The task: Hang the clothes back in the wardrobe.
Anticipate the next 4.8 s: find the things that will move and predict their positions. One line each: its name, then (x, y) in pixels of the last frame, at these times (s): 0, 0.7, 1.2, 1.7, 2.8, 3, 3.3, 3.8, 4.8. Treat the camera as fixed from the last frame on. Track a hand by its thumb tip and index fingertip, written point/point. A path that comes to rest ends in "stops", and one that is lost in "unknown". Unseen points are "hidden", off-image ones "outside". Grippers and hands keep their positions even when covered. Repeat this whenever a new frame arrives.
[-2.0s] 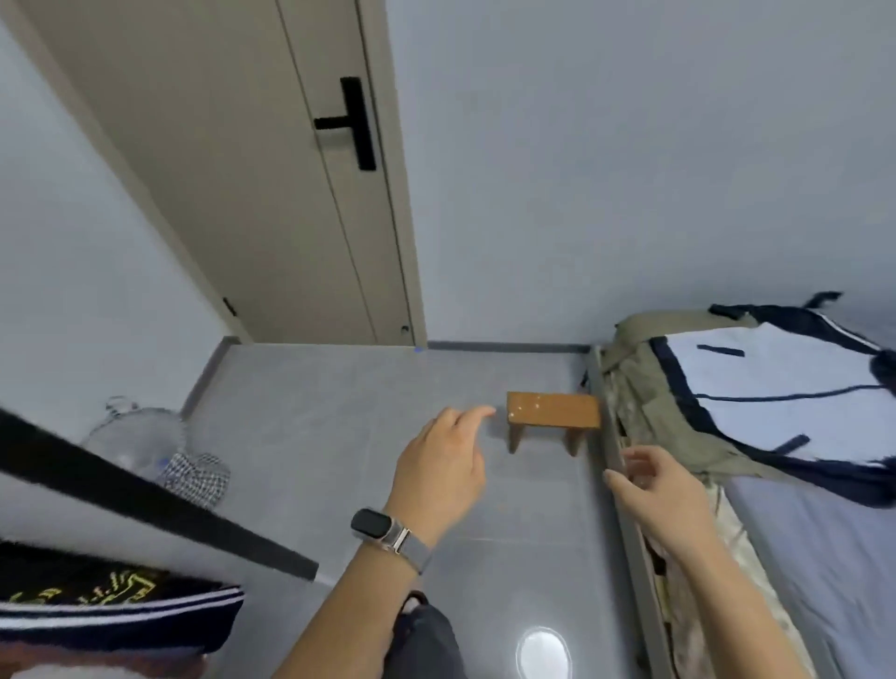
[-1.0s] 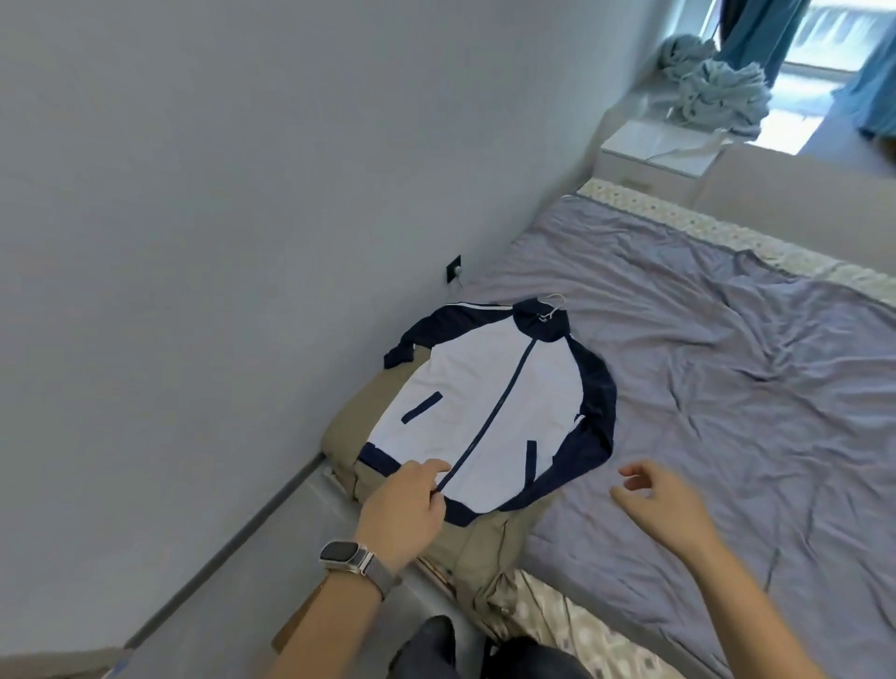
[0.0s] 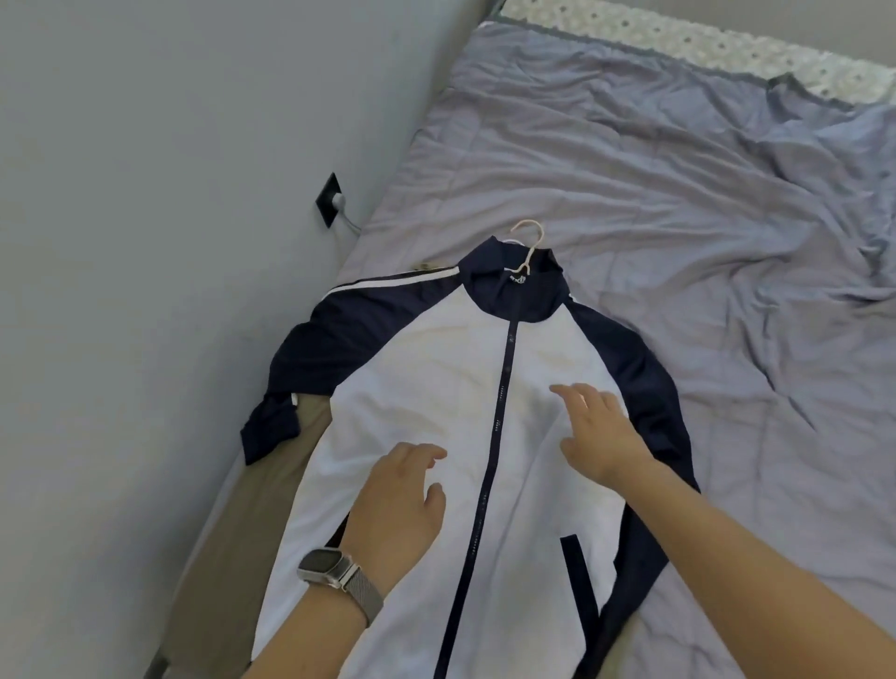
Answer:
navy and white track jacket on hanger: (483, 462) (478, 446) (467, 503) (463, 506) (477, 587) (475, 624) outside hidden hidden
khaki jacket on white hanger: (245, 546) (245, 546) (245, 546) (460, 365) (475, 432) (458, 427) (424, 510) outside hidden
left hand: (435, 476)/(448, 442) (408, 453)/(417, 424) (414, 436)/(423, 430) (426, 463)/(427, 466) (451, 476)/(453, 462) (457, 497)/(446, 494) outside unknown
right hand: (570, 433)/(554, 383) (560, 328)/(579, 353) (525, 480)/(556, 520) (505, 345)/(536, 338) (550, 530)/(566, 549) (520, 605)/(513, 546) outside unknown

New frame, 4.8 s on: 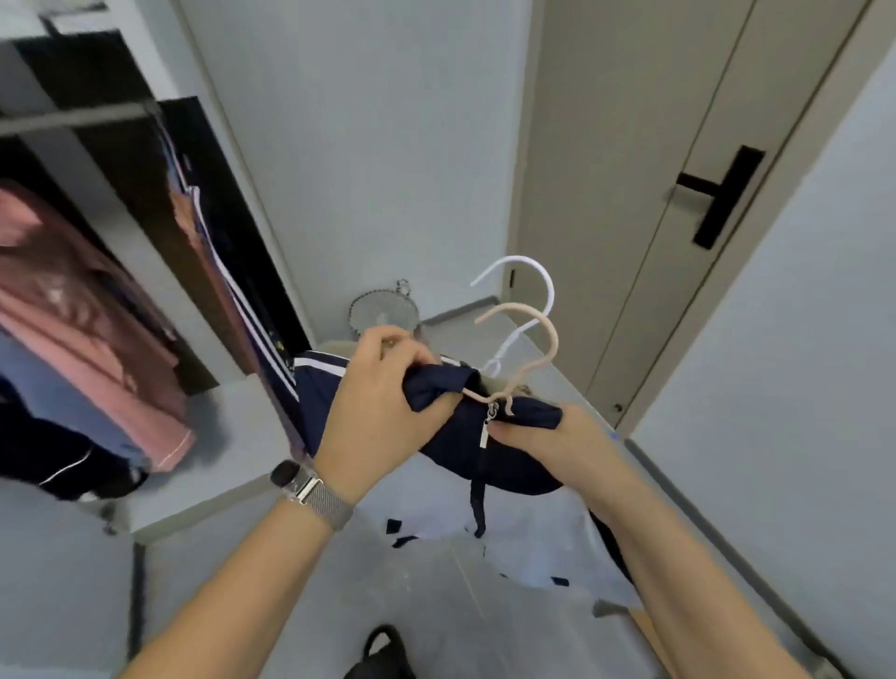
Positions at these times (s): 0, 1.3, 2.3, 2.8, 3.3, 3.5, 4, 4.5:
navy and white track jacket on hanger: (476, 497) outside outside outside outside outside outside outside
khaki jacket on white hanger: (497, 386) outside (29, 232) (39, 252) (2, 221) (4, 221) (60, 249) (32, 256)
left hand: (454, 391)/(434, 374) outside outside unknown
right hand: (487, 423)/(496, 425) outside (39, 197)/(49, 206) (47, 220)/(56, 231) (14, 160)/(30, 187) (18, 146)/(21, 169) (51, 182)/(71, 193) (20, 208)/(36, 218)

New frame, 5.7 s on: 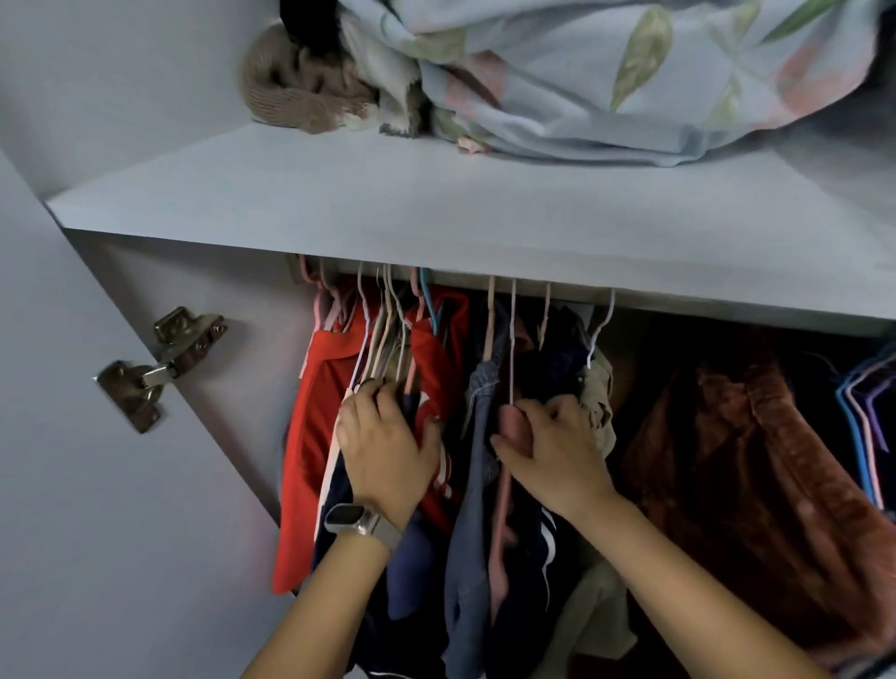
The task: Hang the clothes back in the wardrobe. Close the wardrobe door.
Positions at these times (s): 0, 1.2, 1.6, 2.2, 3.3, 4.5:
bunch of brown and navy trousers on hangers: (756, 504) (732, 559) (726, 556) (722, 544) (682, 565) (682, 565)
left hand: (429, 423)/(400, 398) (601, 501)/(609, 460) (577, 468)/(574, 418) (558, 445)/(566, 452) (672, 671)/(668, 586) unknown
right hand: (493, 433)/(511, 401) (818, 467)/(841, 462) (793, 448)/(812, 462) (797, 470)/(829, 443) outside unknown

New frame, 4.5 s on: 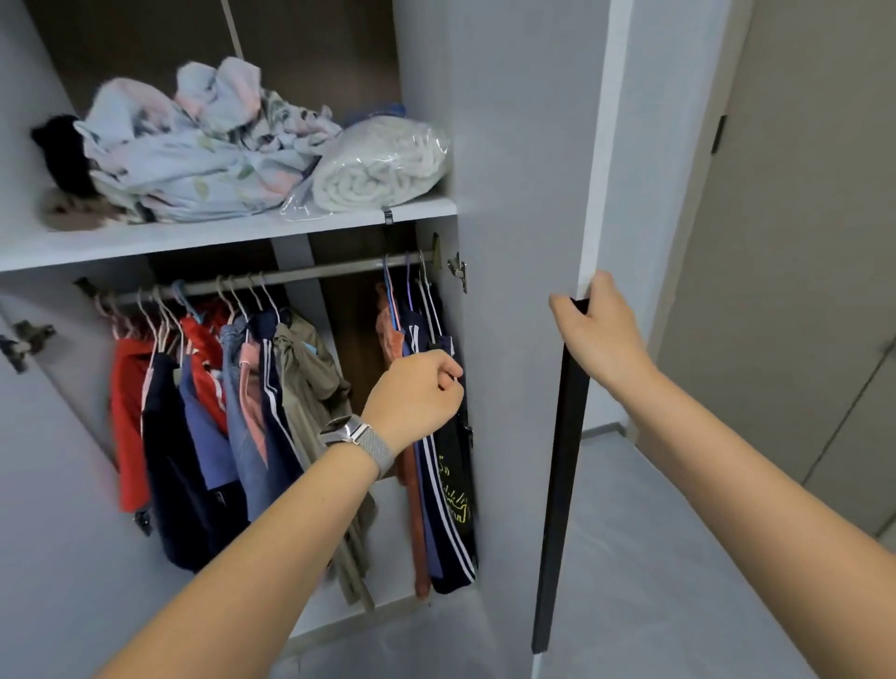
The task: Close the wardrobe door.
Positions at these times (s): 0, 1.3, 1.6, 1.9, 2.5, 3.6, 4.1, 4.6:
white wardrobe door with black handle: (525, 308) (347, 305) (322, 268) (342, 254) (284, 238) stops
plain white wardrobe door: (63, 518) (63, 518) (63, 518) (63, 518) (63, 518) outside (53, 304) (139, 275)
left hand: (450, 377)/(464, 370) (214, 432)/(230, 423) (157, 426)/(179, 418) (169, 399)/(190, 392) (17, 408)/(32, 396) outside outside (194, 387)/(186, 333)
right hand: (558, 301)/(564, 295) (272, 316)/(274, 305) (257, 292)/(256, 288) (253, 279)/(261, 274) (178, 293)/(179, 288) outside outside (173, 240)/(147, 198)

